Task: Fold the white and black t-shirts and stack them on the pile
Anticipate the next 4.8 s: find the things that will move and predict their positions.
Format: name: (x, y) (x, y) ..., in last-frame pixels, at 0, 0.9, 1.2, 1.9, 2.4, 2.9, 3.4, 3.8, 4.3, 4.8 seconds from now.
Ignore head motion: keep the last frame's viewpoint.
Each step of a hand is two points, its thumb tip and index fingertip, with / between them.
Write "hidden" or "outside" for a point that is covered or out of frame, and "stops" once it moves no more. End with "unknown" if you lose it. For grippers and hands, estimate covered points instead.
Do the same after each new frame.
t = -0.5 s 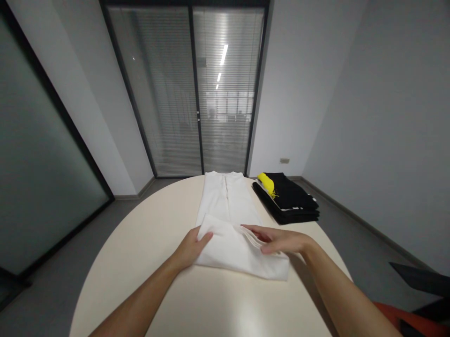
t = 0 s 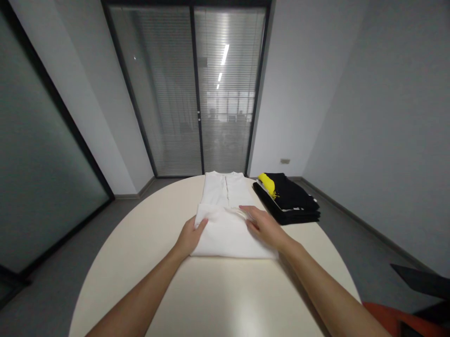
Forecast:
white t-shirt: (229, 221) (227, 235) (229, 254) (231, 260) (230, 245) (229, 241) (226, 236) (226, 257) (227, 265) (228, 264)
left hand: (209, 219)/(209, 219) (207, 286)/(213, 285) (210, 263)/(217, 252) (205, 237)/(204, 237) (195, 227)/(198, 216) (198, 221)/(193, 206) (196, 227)/(197, 211) (205, 233)/(204, 227) (199, 247)/(201, 246) (196, 226)/(201, 219)
right hand: (248, 224)/(239, 209) (246, 291)/(238, 286) (245, 299)/(243, 291) (256, 241)/(253, 241) (249, 223)/(246, 220) (248, 219)/(246, 215) (230, 286)/(228, 284) outside (251, 242)/(251, 241) (253, 223)/(251, 224)

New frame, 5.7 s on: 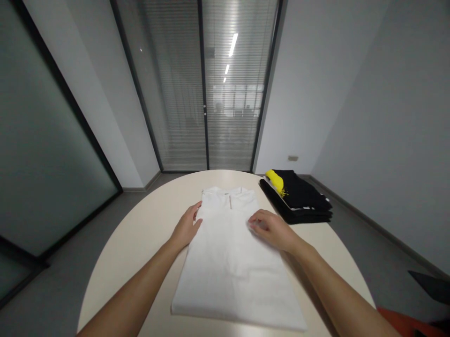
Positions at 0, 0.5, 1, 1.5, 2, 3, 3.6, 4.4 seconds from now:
white t-shirt: (233, 262) (233, 263) (233, 261) (237, 271) (238, 272) (236, 277) (235, 277) (241, 277)
left hand: (201, 220)/(202, 203) (200, 216)/(199, 203) (198, 218)/(195, 208) (195, 247)/(196, 234) (201, 237)/(200, 235) (196, 241)/(205, 233) (202, 218)/(202, 209) (207, 219)/(208, 205)
right hand: (253, 225)/(249, 224) (263, 217)/(263, 213) (260, 219)/(263, 211) (270, 253)/(265, 239) (266, 238)/(267, 239) (269, 245)/(267, 246) (262, 221)/(261, 223) (264, 213)/(262, 209)

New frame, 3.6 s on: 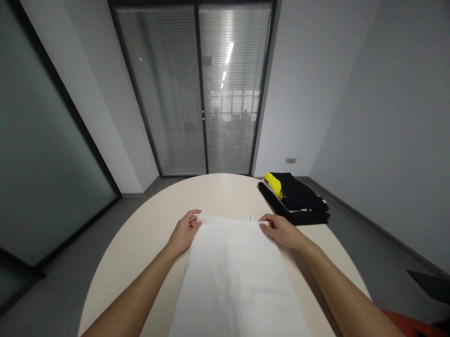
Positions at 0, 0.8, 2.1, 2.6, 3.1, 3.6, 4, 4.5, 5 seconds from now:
white t-shirt: (234, 279) (240, 279) (244, 278) (244, 278) (244, 278) (247, 294) (247, 291) (254, 293) hidden
left hand: (202, 222)/(202, 213) (207, 223)/(208, 210) (231, 255)/(229, 232) outside/(292, 327) (222, 242)/(222, 226) (204, 226)/(200, 212) (203, 224)/(202, 224) (202, 209)/(198, 208) (202, 226)/(201, 222)
right hand: (261, 224)/(260, 226) (263, 215)/(261, 212) (235, 243)/(231, 226) (245, 231)/(241, 220) (251, 224)/(254, 211) (259, 220)/(260, 207) (259, 220)/(260, 219) (260, 205)/(263, 203) (274, 227)/(275, 221)

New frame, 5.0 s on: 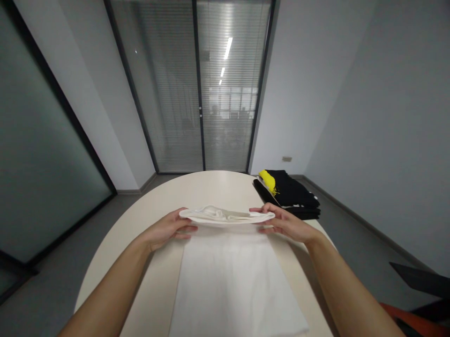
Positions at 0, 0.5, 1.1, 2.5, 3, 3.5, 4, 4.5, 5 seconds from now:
white t-shirt: (231, 268) (230, 245) (230, 248) (231, 249) (225, 250) (225, 247) (234, 256) (240, 253) (241, 253)
left hand: (195, 220)/(195, 217) (197, 226)/(197, 220) (188, 279)/(192, 266) (221, 265)/(222, 230) (206, 230)/(207, 220) (203, 227)/(195, 235) (221, 256)/(228, 232) (228, 252)/(230, 229) (230, 261)/(230, 232)
right hand: (266, 220)/(267, 215) (269, 220)/(270, 215) (282, 258)/(276, 252) (245, 267)/(232, 225) (254, 292)/(235, 251) (261, 236)/(249, 218) (250, 224)/(253, 212) (237, 221)/(235, 206) (244, 222)/(247, 211)

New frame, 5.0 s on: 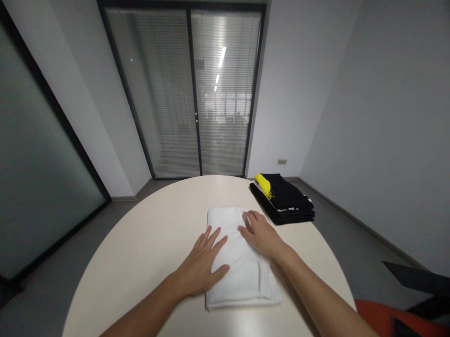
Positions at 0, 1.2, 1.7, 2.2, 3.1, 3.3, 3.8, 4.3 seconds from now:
white t-shirt: (238, 258) (273, 195) (283, 196) stops
left hand: (227, 268)/(227, 238) (209, 243)/(207, 229) (207, 243)/(207, 230) (208, 243)/(207, 229) (211, 249)/(212, 232) (210, 249)/(212, 232) (206, 246)/(211, 233) (206, 246)/(211, 234)
right hand: (241, 227)/(244, 215) (261, 164)/(265, 162) (281, 165)/(287, 160) unknown

